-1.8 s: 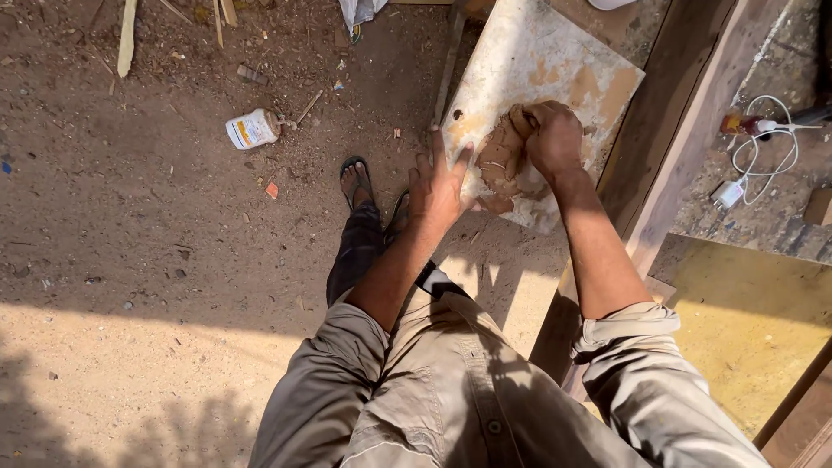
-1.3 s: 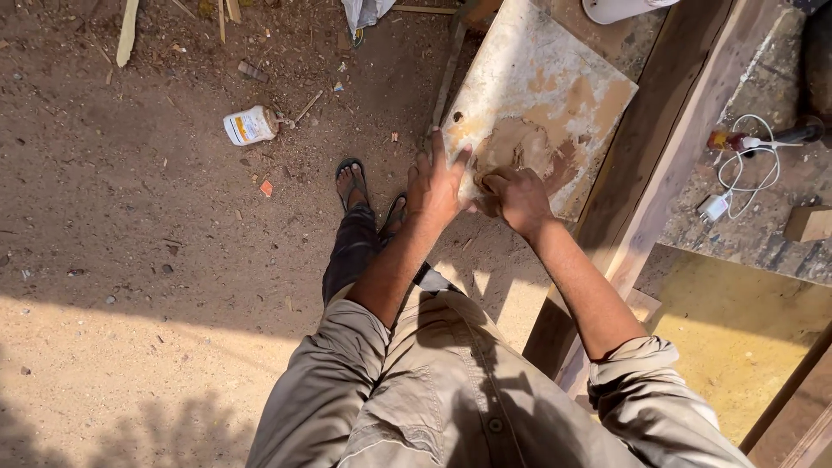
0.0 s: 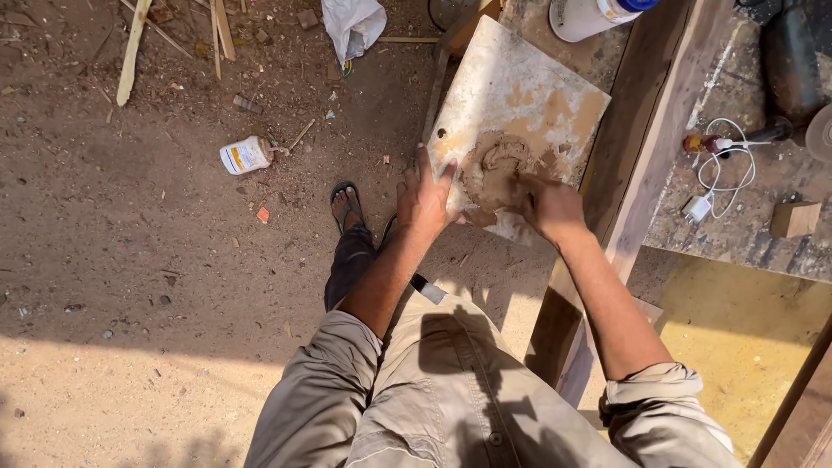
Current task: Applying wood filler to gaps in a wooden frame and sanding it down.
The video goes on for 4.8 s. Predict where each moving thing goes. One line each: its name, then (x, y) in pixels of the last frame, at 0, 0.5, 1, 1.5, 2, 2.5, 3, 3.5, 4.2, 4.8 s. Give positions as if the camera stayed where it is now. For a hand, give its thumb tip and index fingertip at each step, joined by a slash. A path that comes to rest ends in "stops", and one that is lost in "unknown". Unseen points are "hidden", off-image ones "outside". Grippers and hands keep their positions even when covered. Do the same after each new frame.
blue putty scraper: (520, 186) (506, 207) (484, 191) (505, 184) (519, 178) (559, 223) (468, 442) outside outside outside
left hand: (463, 222)/(454, 163) (461, 224)/(452, 163) (463, 225)/(454, 164) (463, 224)/(455, 162) (461, 221)/(453, 162) (466, 214)/(463, 155) (446, 246)/(469, 214) (456, 400)/(488, 398) outside outside
right hand: (523, 198)/(514, 181) (518, 213)/(506, 200) (491, 201)/(482, 185) (497, 216)/(499, 187) (527, 199)/(519, 170) (560, 231)/(564, 212) (473, 451)/(483, 440) outside outside outside

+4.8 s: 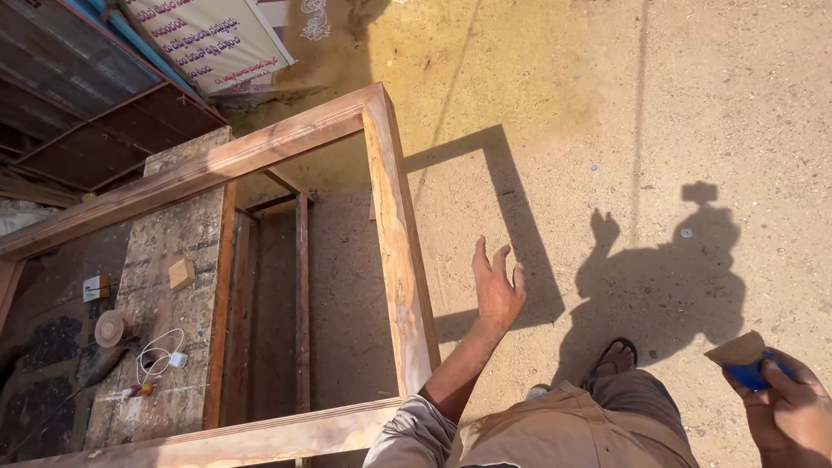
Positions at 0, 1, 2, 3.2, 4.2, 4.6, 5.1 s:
blue putty scraper: (747, 363) (535, 11) outside (183, 161) (179, 173) (188, 181) (175, 180)
left hand: (517, 270)/(503, 249) (411, 104)/(394, 104) (326, 75)/(315, 82) (166, 182)/(171, 196) stops
right hand: (774, 365)/(761, 353) (539, 1)/(534, 2) outside (180, 156)/(182, 166) (183, 170)/(173, 176) (198, 176)/(182, 181) (181, 176)/(173, 180)

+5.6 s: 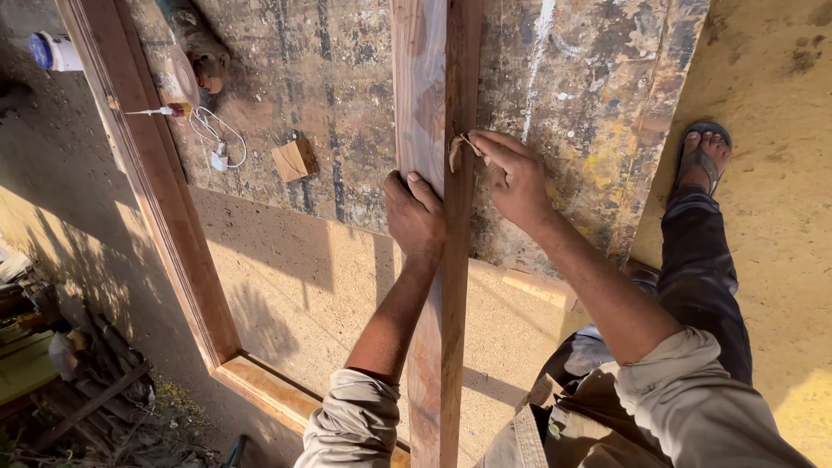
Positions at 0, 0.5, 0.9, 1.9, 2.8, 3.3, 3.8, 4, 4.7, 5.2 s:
blue putty scraper: (472, 144) (468, 181) (461, 167) (462, 164) (467, 190) (459, 167) (466, 147) (459, 169) (473, 186) (456, 155)
right hand: (489, 170)/(469, 142) (489, 202)/(466, 181) (487, 178)/(456, 160) (467, 192)/(456, 166) (493, 200)/(465, 182) (464, 191)/(458, 155) (488, 167)/(470, 143) (488, 184)/(460, 166) (486, 181)/(472, 162) (467, 181)/(461, 155)

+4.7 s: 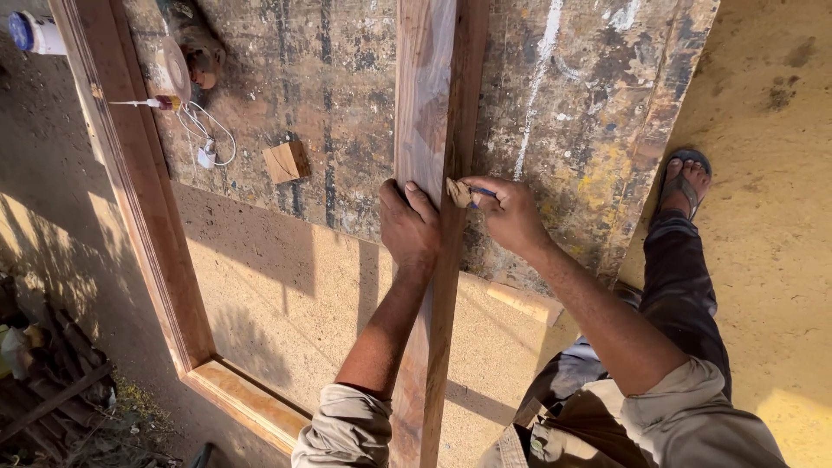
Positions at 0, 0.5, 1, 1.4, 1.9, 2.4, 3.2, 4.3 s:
blue putty scraper: (468, 194) (453, 161) (457, 150) (456, 212) (469, 128) (467, 121) (453, 175) (458, 209)
right hand: (481, 190)/(468, 170) (462, 188)/(458, 162) (483, 158)/(459, 147) (485, 217)/(456, 205) (474, 144)/(469, 112) (488, 128)/(466, 116) (457, 199)/(460, 162) (483, 216)/(457, 205)

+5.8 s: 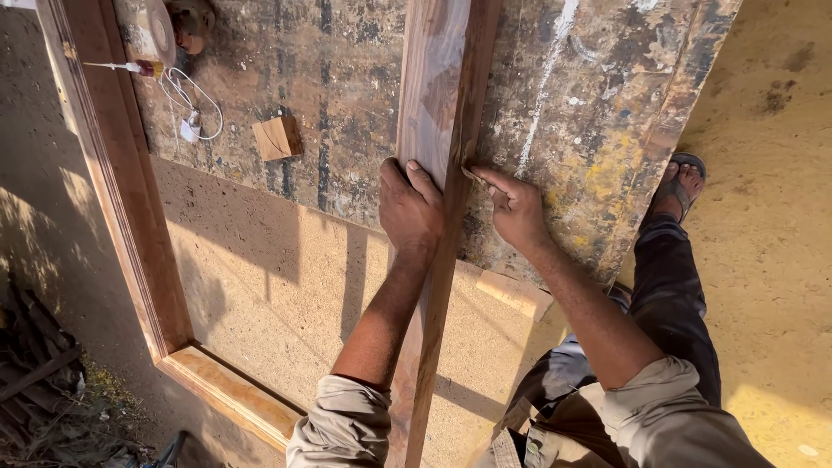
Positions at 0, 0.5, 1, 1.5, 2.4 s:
blue putty scraper: (473, 174) (468, 185) (461, 144) (486, 127) (490, 120)
right hand: (495, 192)/(479, 164) (488, 192)/(472, 177) (471, 171)/(465, 140) (501, 152)/(486, 123) (501, 140)/(483, 124)

